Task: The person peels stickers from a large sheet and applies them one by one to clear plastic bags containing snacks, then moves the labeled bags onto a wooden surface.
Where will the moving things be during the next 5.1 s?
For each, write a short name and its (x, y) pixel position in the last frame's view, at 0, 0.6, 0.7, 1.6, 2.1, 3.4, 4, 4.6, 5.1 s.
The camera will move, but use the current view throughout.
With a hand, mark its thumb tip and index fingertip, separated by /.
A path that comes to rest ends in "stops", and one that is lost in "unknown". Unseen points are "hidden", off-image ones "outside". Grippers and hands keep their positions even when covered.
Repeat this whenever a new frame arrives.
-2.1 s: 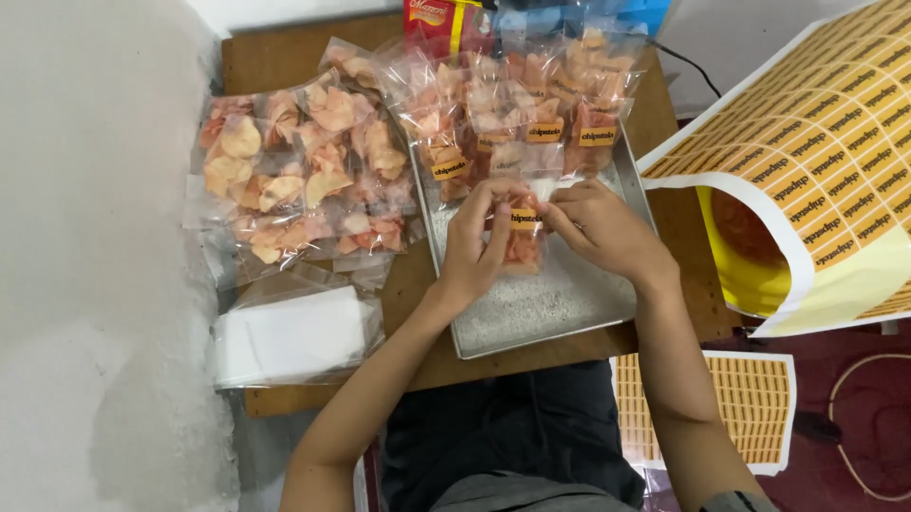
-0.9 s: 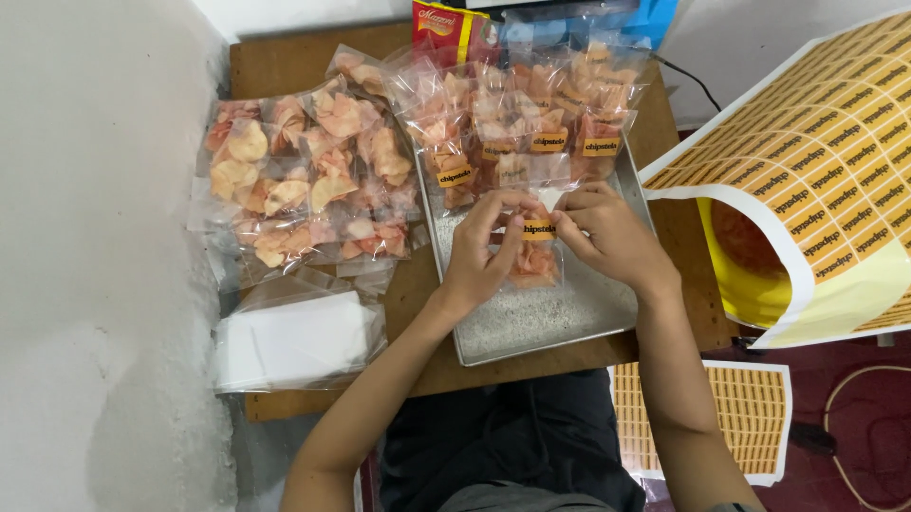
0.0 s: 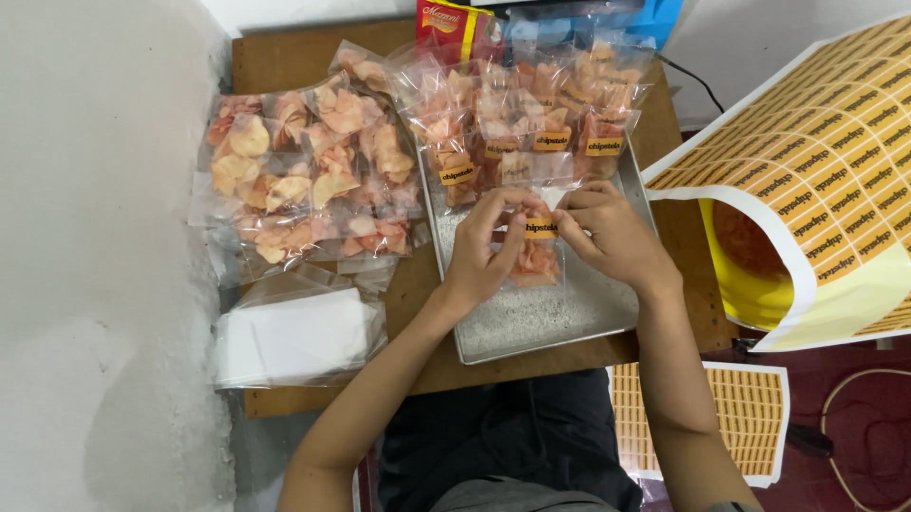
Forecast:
clear bag of chips with yellow label: (537, 243) (537, 242) (537, 243) (535, 243) (531, 226) (531, 163) (573, 160) stops
left hand: (522, 212)/(535, 202) (522, 212)/(536, 202) (522, 212)/(536, 202) (520, 212)/(534, 200) (529, 219)/(535, 195) (527, 227)/(521, 186) (537, 241)/(544, 209) (535, 229)/(551, 206) (510, 215)/(524, 197)
right hand: (552, 216)/(571, 246) (551, 216)/(571, 247) (551, 215)/(571, 248) (550, 215)/(571, 246) (550, 211)/(561, 233) (537, 194)/(544, 166) (572, 184)/(588, 174) (592, 156)/(637, 115) (563, 178)/(584, 134)

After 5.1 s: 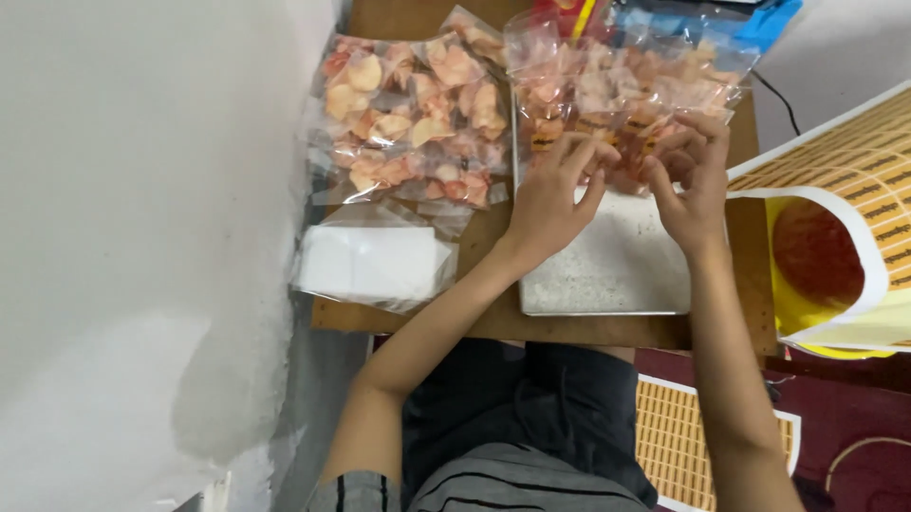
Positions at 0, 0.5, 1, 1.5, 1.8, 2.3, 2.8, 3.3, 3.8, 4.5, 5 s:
clear bag of chips: (485, 111) (485, 111) (485, 111) (464, 147) (481, 148) (587, 187) (636, 196) (617, 229) (614, 230) (611, 219) (611, 219)
large sheet of yellow stickers: (861, 192) (861, 192) (861, 192) (861, 192) (861, 192) (861, 192) (861, 192) (861, 192) (861, 192) (861, 192) outside
left hand: (601, 176)/(619, 159) (468, 193)/(468, 146) (463, 160)/(479, 144) (455, 160)/(461, 157) (465, 144)/(481, 133) (623, 169)/(644, 123) (661, 226)/(653, 192) (637, 244)/(644, 198) (646, 236)/(648, 175) (863, 272)/outside (910, 289)/(898, 289)
right hand: (652, 155)/(684, 113) (517, 177)/(501, 151) (496, 180)/(482, 147) (480, 193)/(469, 149) (477, 195)/(483, 121) (562, 219)/(580, 183) (644, 203)/(659, 198) (680, 196)/(722, 153) (700, 200)/(721, 179) outside (894, 299)/outside

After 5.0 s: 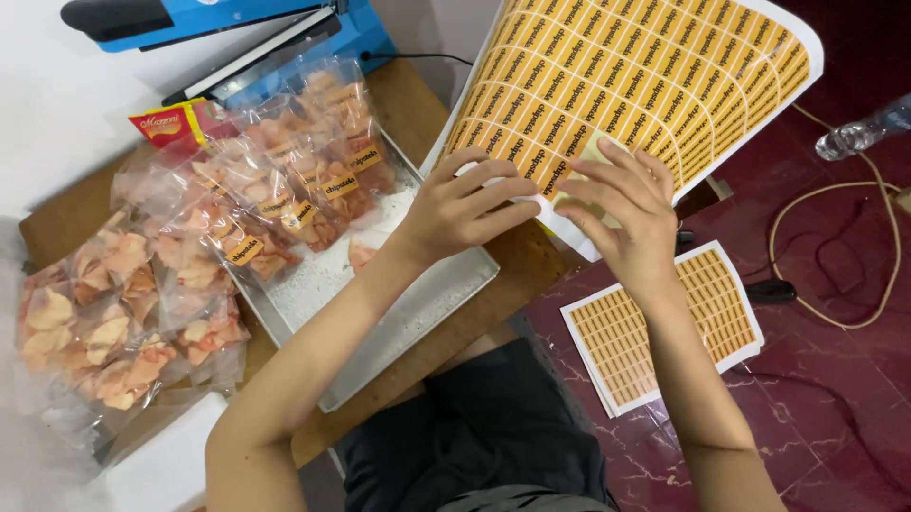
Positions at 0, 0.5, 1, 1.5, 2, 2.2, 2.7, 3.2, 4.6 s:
clear bag of chips: (364, 257) (364, 257) (364, 257) (364, 257) (364, 257) (364, 257) (364, 257) (369, 272) (550, 388)
large sheet of yellow stickers: (623, 100) (603, 93) (607, 97) (614, 88) (609, 105) (590, 149) stops
yellow chipstelo sticker: (557, 181) (557, 181) (536, 175) (549, 166) (615, 197) (586, 239) (389, 282) (354, 263) (564, 451)
left hand: (541, 200)/(532, 207) (542, 201)/(526, 206) (536, 206)/(515, 208) (535, 208)/(521, 209) (536, 264)/(529, 245) (514, 279)/(514, 273) (339, 300)/(324, 281) (355, 296)/(335, 267) (562, 497)/(552, 446)
right hand: (554, 205)/(560, 183) (546, 204)/(550, 196) (538, 195)/(539, 198) (562, 166)/(555, 166) (622, 194)/(611, 192) (589, 245)/(580, 238) (399, 301)/(386, 297) (353, 277)/(339, 253) (573, 481)/(574, 480)

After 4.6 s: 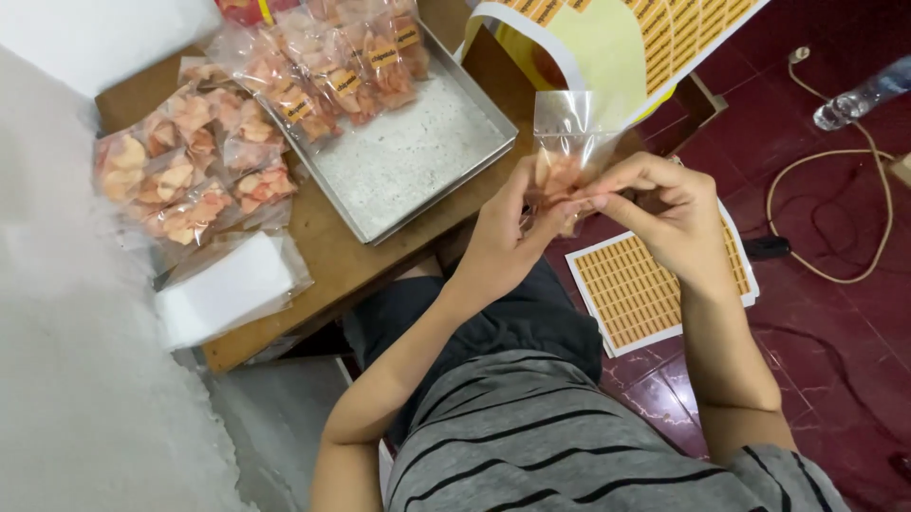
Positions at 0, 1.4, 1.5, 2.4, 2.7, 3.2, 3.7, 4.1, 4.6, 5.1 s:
clear bag of chips: (565, 166) (593, 174) (597, 173) (603, 180) (603, 183) (612, 187) (618, 190) (611, 189) (598, 184) (592, 180)
yellow chipstelo sticker: (576, 201) (587, 200) (591, 198) (609, 192) (607, 194) (614, 199) (615, 205) (609, 204) (599, 200) (593, 194)
left hand: (575, 207)/(568, 168) (593, 214)/(588, 165) (598, 214)/(591, 165) (609, 194)/(613, 172) (612, 195)/(611, 170) (615, 200)/(621, 175) (615, 202)/(622, 185) (607, 208)/(614, 182) (600, 202)/(599, 188) (599, 191)/(597, 186)
right hand: (584, 198)/(585, 189) (595, 199)/(607, 176) (598, 195)/(610, 172) (616, 196)/(648, 143) (620, 194)/(655, 134) (627, 204)/(666, 130) (627, 206)/(687, 112) (610, 204)/(624, 176) (605, 202)/(619, 173) (595, 195)/(603, 173)

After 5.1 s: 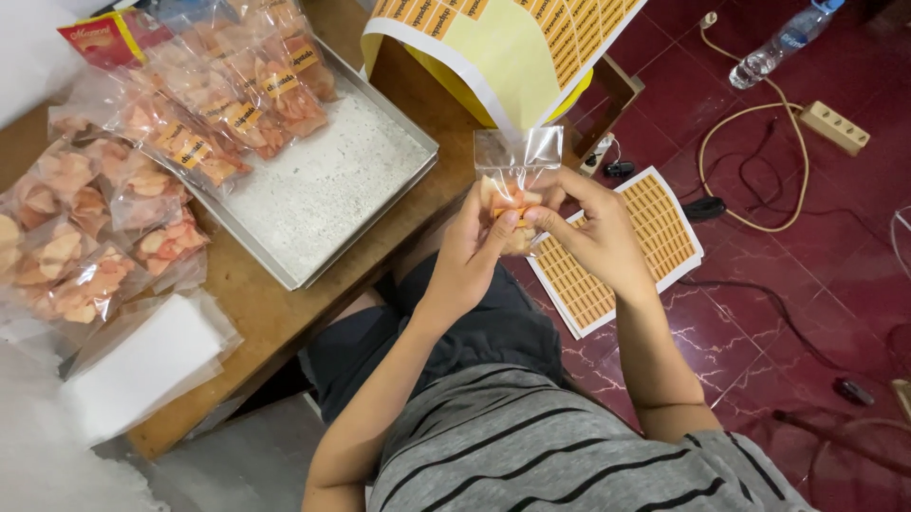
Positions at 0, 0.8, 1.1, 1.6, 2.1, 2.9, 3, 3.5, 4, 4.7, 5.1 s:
clear bag of chips: (515, 192) (503, 201) (503, 197) (500, 198) (501, 198) (502, 196) (499, 194) (462, 186) (364, 140) (302, 82) (297, 58)
yellow chipstelo sticker: (512, 213) (502, 222) (504, 221) (502, 220) (503, 218) (498, 218) (496, 217) (466, 204) (367, 156) (308, 94) (303, 71)
left hand: (516, 213)/(514, 206) (510, 230)/(501, 196) (503, 226)/(494, 197) (506, 224)/(498, 189) (510, 223)/(507, 191) (510, 222)/(511, 200) (507, 222)/(508, 200) (467, 206)/(469, 186) (387, 172)/(358, 134) (328, 111)/(296, 79) (325, 91)/(281, 42)
right hand: (516, 212)/(521, 189) (520, 211)/(512, 197) (517, 210)/(511, 196) (524, 204)/(508, 196) (517, 218)/(514, 190) (516, 217)/(511, 186) (516, 214)/(512, 186) (479, 210)/(474, 177) (374, 161)/(365, 118) (319, 102)/(303, 58) (319, 90)/(311, 19)

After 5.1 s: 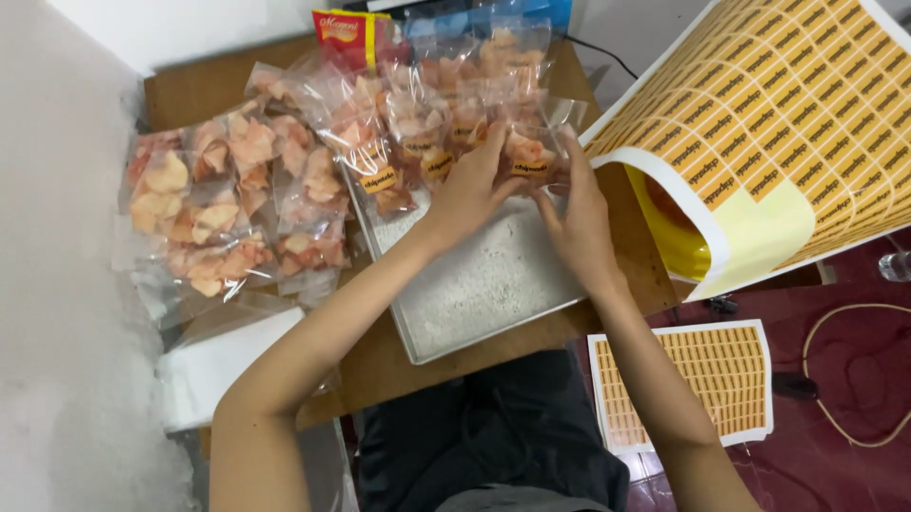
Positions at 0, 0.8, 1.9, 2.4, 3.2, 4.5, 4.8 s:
clear bag of chips: (531, 154) (527, 138) (535, 127) (536, 126) (534, 138) stops
yellow chipstelo sticker: (530, 168) (528, 155) (541, 143) stops
left hand: (531, 183)/(517, 123) (520, 187)/(508, 114) (528, 181)/(529, 112) (540, 181)/(537, 104) (403, 212)/(392, 175) (248, 184)/(199, 151) (234, 179)/(187, 143)
right hand: (532, 188)/(568, 126) (543, 197)/(534, 170) (541, 198)/(535, 160) (539, 200)/(533, 161) (525, 201)/(512, 171) (205, 124)/(149, 86) (203, 97)/(182, 57)

